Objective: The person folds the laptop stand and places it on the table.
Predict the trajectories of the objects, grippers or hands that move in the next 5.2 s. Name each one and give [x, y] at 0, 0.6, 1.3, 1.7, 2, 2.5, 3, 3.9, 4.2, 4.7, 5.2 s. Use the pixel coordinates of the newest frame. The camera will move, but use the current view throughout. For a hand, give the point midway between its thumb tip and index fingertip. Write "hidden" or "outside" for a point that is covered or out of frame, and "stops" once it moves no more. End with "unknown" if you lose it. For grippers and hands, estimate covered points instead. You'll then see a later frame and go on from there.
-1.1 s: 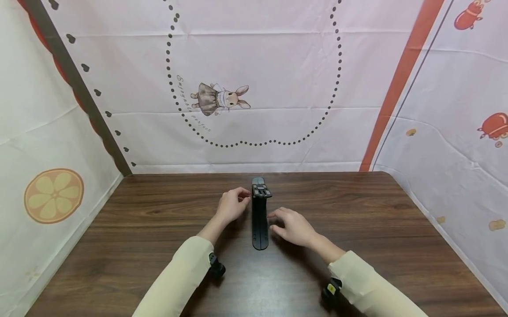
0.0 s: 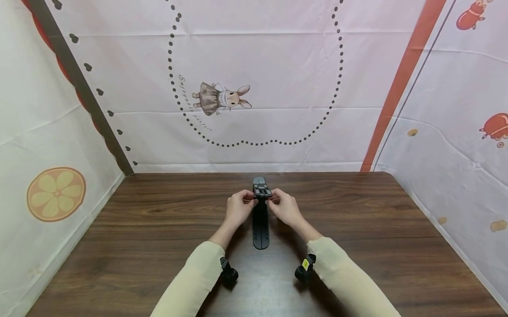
left hand: [253, 199] [253, 198] [252, 194] [253, 193] [253, 192] [253, 190] [251, 187] [252, 188] [251, 191] [251, 196] [251, 198]
right hand: [265, 200] [264, 198] [265, 194] [264, 192] [264, 192] [264, 190] [265, 189] [265, 191] [262, 192] [264, 198] [264, 200]

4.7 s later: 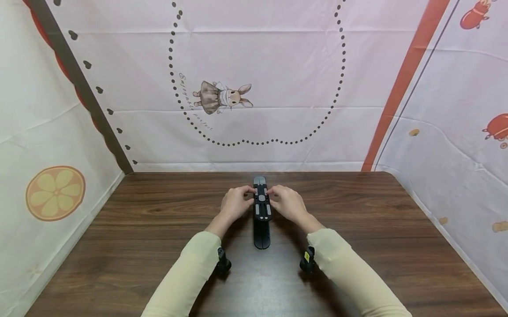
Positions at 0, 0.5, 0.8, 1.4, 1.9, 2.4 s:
left hand: [252, 196] [252, 198] [252, 199] [251, 202] [252, 205] [252, 207]

